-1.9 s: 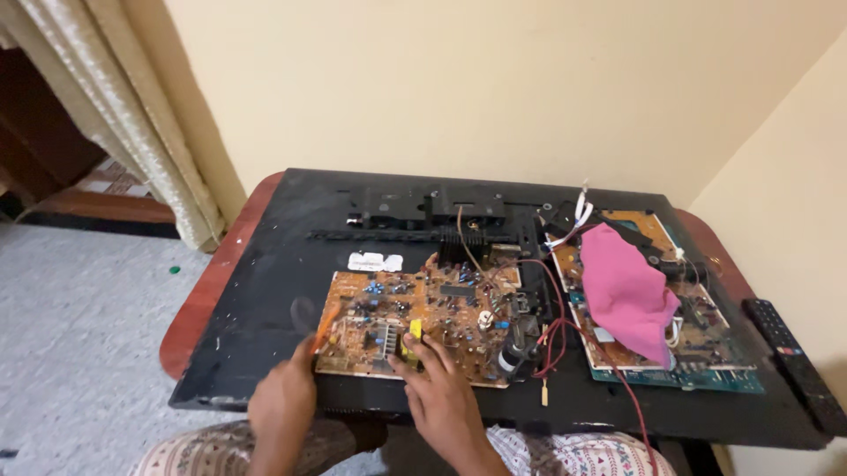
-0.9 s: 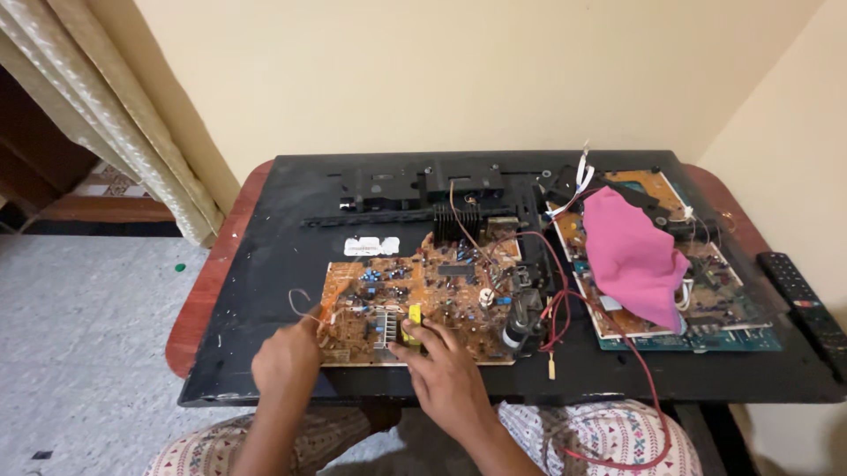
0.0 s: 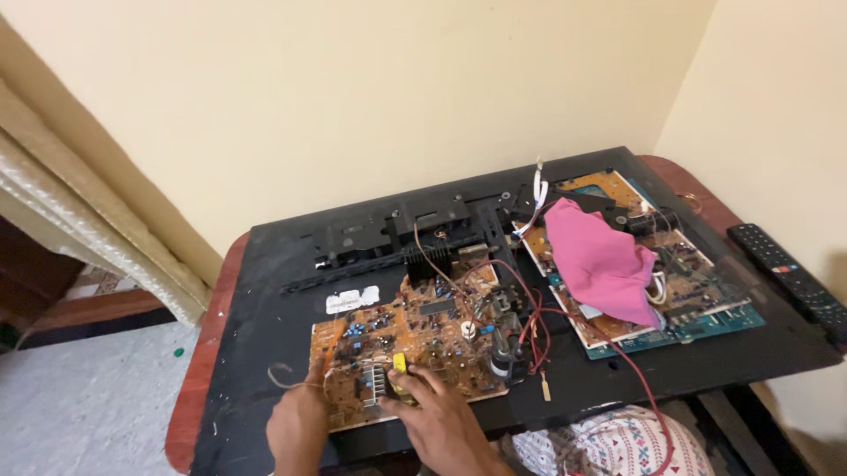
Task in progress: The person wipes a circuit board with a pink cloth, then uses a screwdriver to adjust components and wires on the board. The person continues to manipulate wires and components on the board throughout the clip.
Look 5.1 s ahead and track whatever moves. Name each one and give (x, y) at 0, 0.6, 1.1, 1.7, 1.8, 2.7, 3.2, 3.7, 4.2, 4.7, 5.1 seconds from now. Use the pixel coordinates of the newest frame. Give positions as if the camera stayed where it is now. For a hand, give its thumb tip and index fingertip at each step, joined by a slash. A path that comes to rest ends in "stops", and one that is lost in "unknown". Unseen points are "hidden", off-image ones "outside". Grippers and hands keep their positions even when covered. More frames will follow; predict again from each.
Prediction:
orange toothbrush: (327, 354) (326, 349) (333, 339) (339, 341) (333, 354) (323, 382) (329, 390) (328, 398) (332, 428) (345, 423) (360, 394)
left hand: (311, 385)/(316, 356) (311, 373)/(319, 343) (313, 362)/(322, 340) (321, 377)/(327, 346) (311, 387)/(323, 355) (306, 405)/(311, 385) (315, 421)/(316, 393) (317, 425)/(320, 399) (338, 443)/(332, 409) (337, 454)/(336, 421) (344, 434)/(343, 402)

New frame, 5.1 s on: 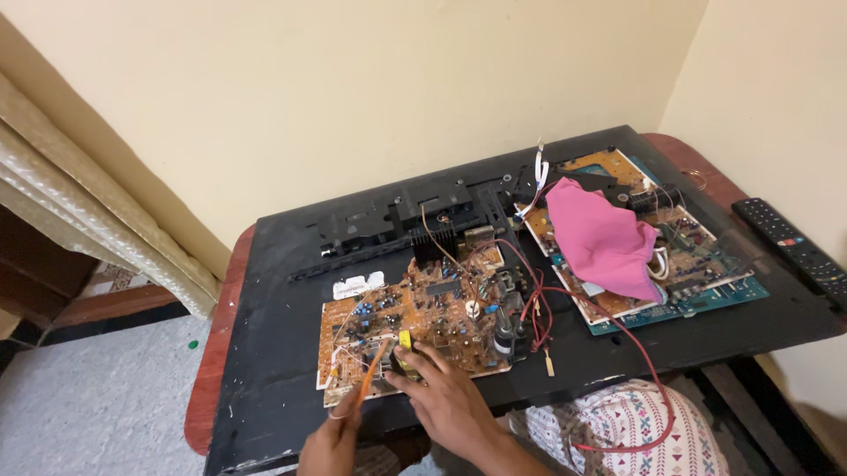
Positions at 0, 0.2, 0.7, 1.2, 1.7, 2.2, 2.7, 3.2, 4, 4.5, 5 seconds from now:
orange toothbrush: (369, 377) (360, 370) (369, 359) (372, 358) (377, 372) (395, 355) (438, 359) (446, 369) (446, 372) (466, 309) (437, 324)
left hand: (355, 415)/(353, 384) (349, 409)/(347, 377) (356, 407)/(356, 368) (364, 402)/(358, 365) (364, 420)/(363, 378) (398, 383)/(403, 377) (428, 367)/(390, 317) (425, 373)/(395, 330) (419, 367)/(395, 326) (416, 380)/(407, 325) (412, 377)/(415, 327)
right hand: (414, 401)/(391, 378) (414, 401)/(392, 376) (419, 380)/(404, 336) (424, 380)/(404, 338) (428, 378)/(407, 336) (419, 438)/(400, 372) (471, 390)/(456, 358) (470, 406)/(455, 368) (471, 422)/(460, 375) (485, 347)/(480, 318) (440, 373)/(442, 362)

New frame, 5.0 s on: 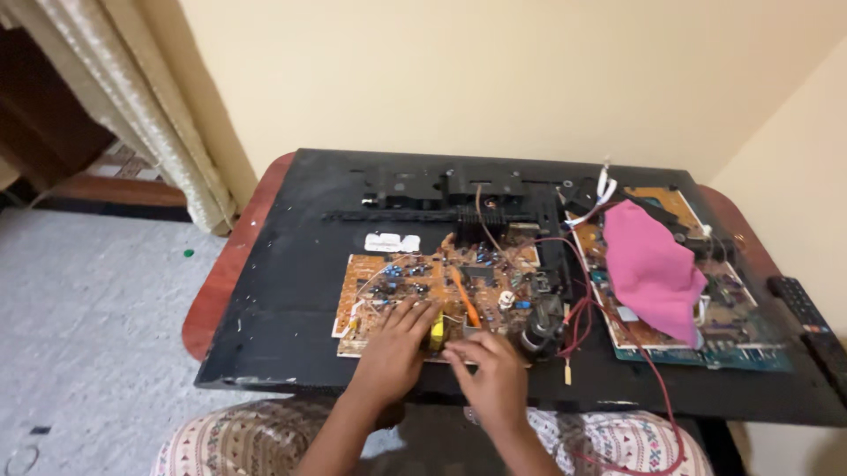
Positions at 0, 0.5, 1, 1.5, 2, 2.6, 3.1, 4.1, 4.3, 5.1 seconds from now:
red wires with beige connector: (576, 325) (576, 325) (576, 325) (576, 325) (576, 325) (576, 325) (576, 325) (576, 325) (576, 325) (588, 343)
left hand: (419, 348)/(436, 302) (423, 349)/(438, 301) (421, 348)/(437, 302) (418, 345)/(439, 301) (421, 357)/(415, 352) (443, 350)/(436, 308) (436, 346)/(436, 302) (432, 343)/(416, 289) (426, 344)/(414, 295) (429, 346)/(429, 309)
right hand: (451, 352)/(456, 342) (442, 354)/(446, 347) (442, 364)/(446, 353) (494, 351)/(502, 346) (455, 368)/(455, 358) (464, 358)/(459, 341) (449, 344)/(449, 323) (475, 347)/(484, 319) (476, 343)/(480, 319) (598, 388)/(604, 363)

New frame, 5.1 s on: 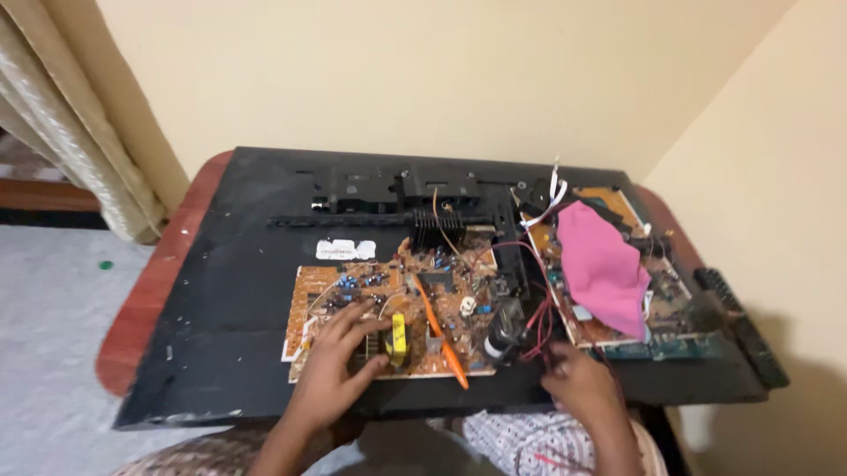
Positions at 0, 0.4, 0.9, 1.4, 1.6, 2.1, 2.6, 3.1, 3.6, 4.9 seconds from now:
red wires with beige connector: (543, 341) (620, 407) (460, 379) (444, 373) (448, 363) (478, 369) (455, 332) (451, 327) (428, 322) (425, 371)
left hand: (388, 358)/(386, 318) (424, 369)/(414, 313) (435, 370)/(419, 312) (437, 365)/(420, 316) (434, 365)/(418, 315) (422, 371)/(410, 302) (432, 366)/(408, 296) (433, 366)/(408, 292) (434, 366)/(408, 294) (426, 373)/(412, 309)
right hand: (552, 383)/(556, 358) (610, 418)/(612, 407) (461, 366)/(460, 347) (448, 368)/(443, 350) (453, 358)/(451, 341) (470, 353)/(470, 338) (453, 331)/(457, 324) (449, 326)/(453, 321) (431, 324)/(443, 320) (433, 367)/(427, 351)

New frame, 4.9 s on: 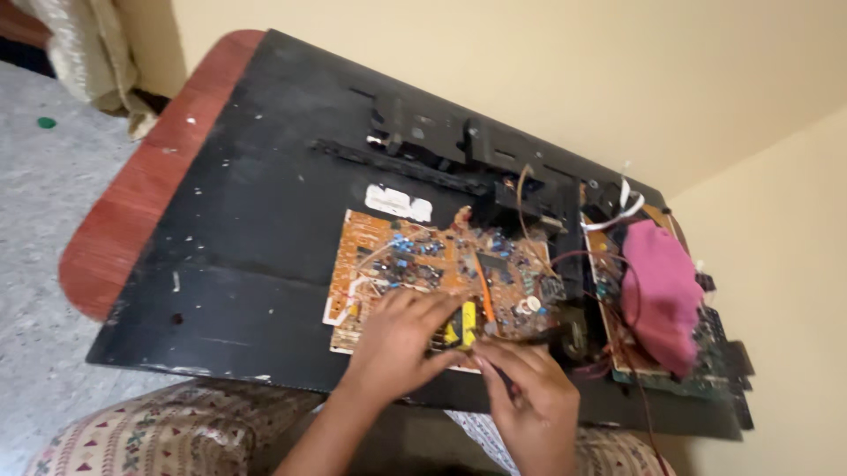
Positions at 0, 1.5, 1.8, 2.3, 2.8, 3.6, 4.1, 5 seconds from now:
orange toothbrush: (488, 307) (488, 307) (488, 307) (537, 223) (544, 212) (534, 311) (461, 316) (448, 345)
brown circuit board with yellow transformer: (447, 288) (447, 288) (448, 291) (499, 223) (495, 217) (504, 292) (445, 312) (449, 302)
red wires with beige connector: (519, 383) (612, 384) (621, 372) (635, 367) (589, 350) (595, 360) (583, 353) (583, 353)
left hand: (463, 361)/(463, 290) (438, 345)/(419, 279) (431, 334)/(423, 265) (465, 178)/(418, 171) (468, 165)/(418, 170) (458, 274)/(427, 227) (419, 356)/(398, 298) (396, 342)/(377, 275)
right hand: (481, 360)/(480, 343) (584, 355)/(574, 351) (620, 356)/(612, 347) (626, 358)/(617, 347) (574, 332)/(556, 330) (567, 360)/(578, 339) (461, 356)/(465, 338) (447, 400)/(449, 348)

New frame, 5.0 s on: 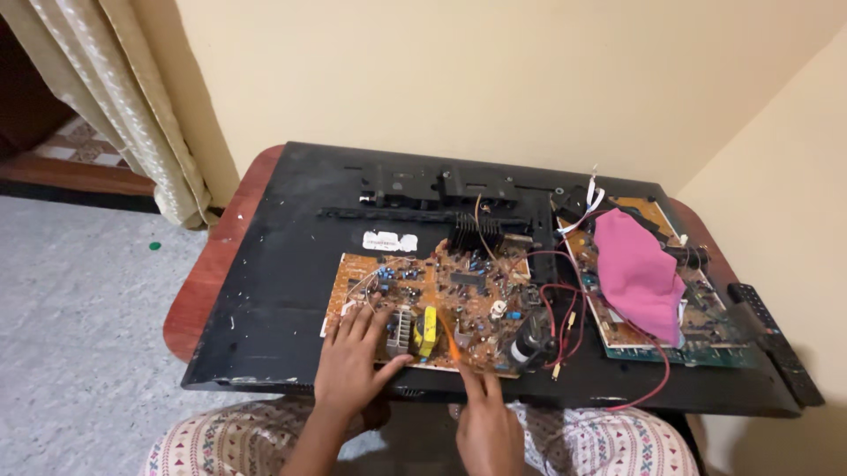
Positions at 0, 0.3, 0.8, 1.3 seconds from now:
right hand: (467, 404)/(461, 357) (481, 401)/(476, 369) (470, 397)/(463, 359) (487, 403)/(473, 374)

